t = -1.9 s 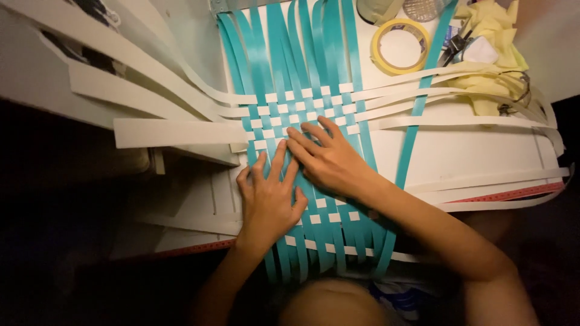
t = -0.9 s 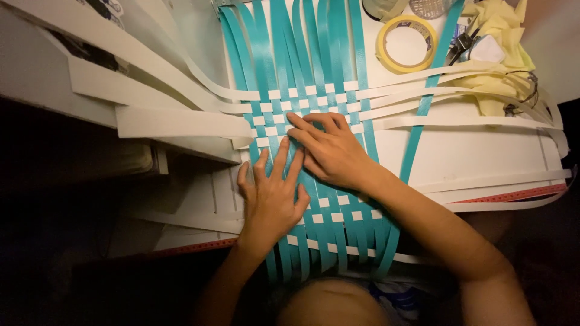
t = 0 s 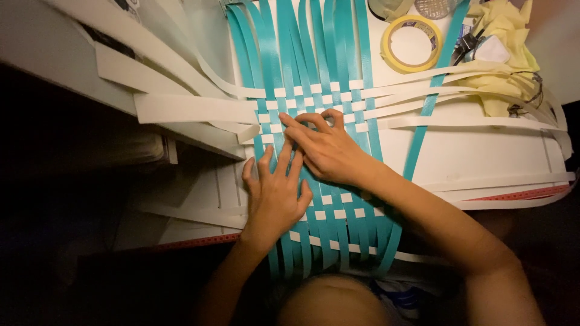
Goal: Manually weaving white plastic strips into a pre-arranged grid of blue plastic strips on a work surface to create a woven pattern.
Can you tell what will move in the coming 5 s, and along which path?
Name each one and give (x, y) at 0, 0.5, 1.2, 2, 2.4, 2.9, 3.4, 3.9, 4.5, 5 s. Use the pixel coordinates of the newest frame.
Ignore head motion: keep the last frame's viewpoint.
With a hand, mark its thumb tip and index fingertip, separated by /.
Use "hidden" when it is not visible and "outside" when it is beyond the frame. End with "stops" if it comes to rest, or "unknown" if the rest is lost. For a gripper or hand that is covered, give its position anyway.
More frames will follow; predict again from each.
right hand: (307, 145)/(288, 136) (305, 148)/(283, 129) (299, 134)/(270, 112) (302, 127)/(292, 122) (310, 129)/(284, 106) (308, 125)/(282, 105) (308, 126)/(282, 114) (316, 120)/(297, 105) (317, 117)/(298, 97) (340, 142)/(316, 120)

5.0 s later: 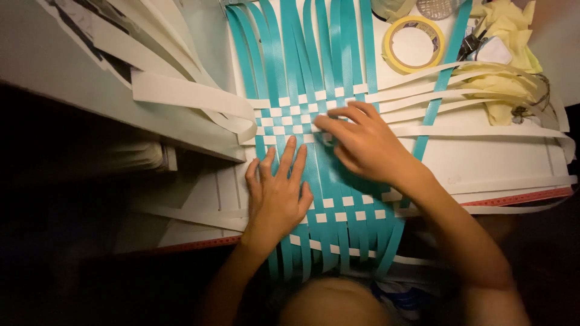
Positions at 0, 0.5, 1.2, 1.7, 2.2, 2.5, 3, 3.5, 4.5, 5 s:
right hand: (339, 142)/(314, 120) (297, 141)/(278, 113) (285, 101)/(271, 92) (261, 80)/(255, 72) (255, 107)/(252, 94) (268, 91)/(249, 78) (260, 98)/(271, 106) (270, 103)/(269, 90) (264, 110)/(266, 106) (292, 100)/(263, 92)

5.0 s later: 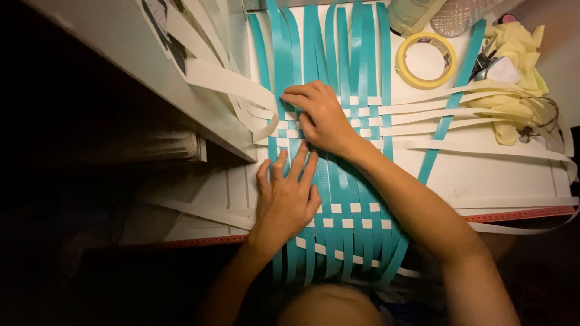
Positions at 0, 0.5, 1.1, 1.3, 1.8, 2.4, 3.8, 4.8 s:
left hand: (312, 186)/(316, 153) (311, 186)/(316, 152) (312, 186)/(313, 151) (312, 186)/(313, 151) (309, 187)/(315, 153) (310, 186)/(316, 151) (311, 185)/(316, 152) (312, 189)/(306, 182)
right hand: (308, 108)/(280, 98) (288, 104)/(278, 70) (288, 110)/(278, 75) (287, 108)/(282, 76) (288, 95)/(291, 92) (285, 104)/(281, 67) (277, 108)/(275, 111) (267, 99)/(270, 99)

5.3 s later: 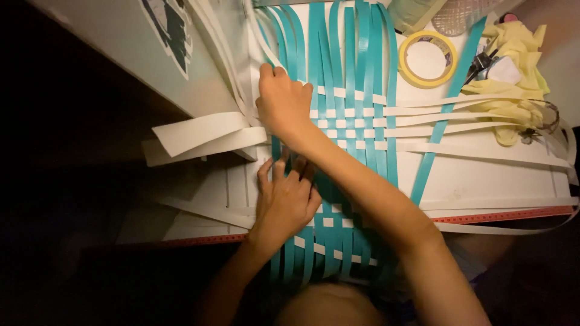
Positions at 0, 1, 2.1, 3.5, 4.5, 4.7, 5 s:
white plastic strip: (339, 92) (339, 94) (339, 95) (324, 101) (331, 105) stops
left hand: (313, 188)/(305, 186) (313, 185)/(319, 153) (313, 187)/(317, 159) (313, 188)/(320, 154) stops
right hand: (274, 101)/(270, 86) (286, 96)/(278, 102) (293, 100)/(274, 96) (353, 104)/(345, 86) (335, 121)/(328, 102) (330, 120)/(323, 103) (333, 124)/(321, 108)

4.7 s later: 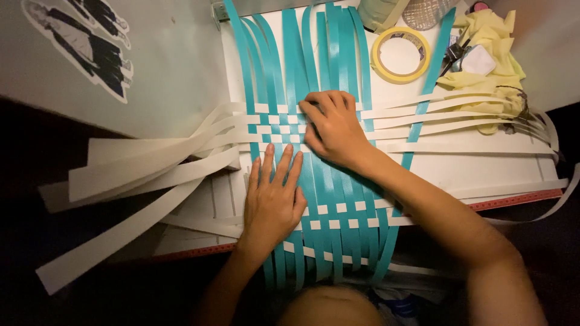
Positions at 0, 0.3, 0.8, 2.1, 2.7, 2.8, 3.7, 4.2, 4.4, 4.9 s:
left hand: (297, 187)/(301, 154) (297, 188)/(301, 155) (297, 188)/(302, 153) (286, 187)/(299, 168) (271, 176)/(274, 159) (274, 176)/(277, 159) (300, 181)/(288, 152) stops
right hand: (309, 123)/(300, 107) (312, 126)/(299, 112) (312, 131)/(297, 116) (309, 128)/(297, 113) (310, 127)/(297, 113) (310, 128)/(297, 113) (292, 132)/(280, 117) (284, 130)/(262, 104) (271, 131)/(261, 112) (270, 134)/(269, 127)

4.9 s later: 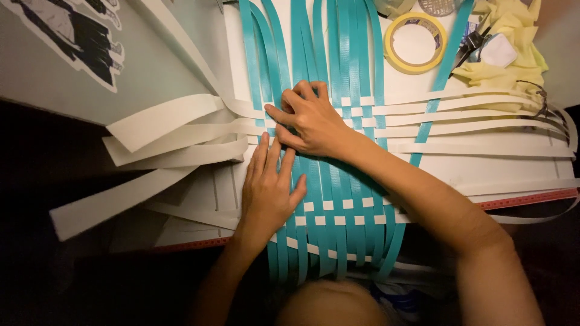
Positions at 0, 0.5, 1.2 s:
right hand: (275, 126)/(274, 119) (278, 125)/(270, 115) (274, 127)/(254, 106)

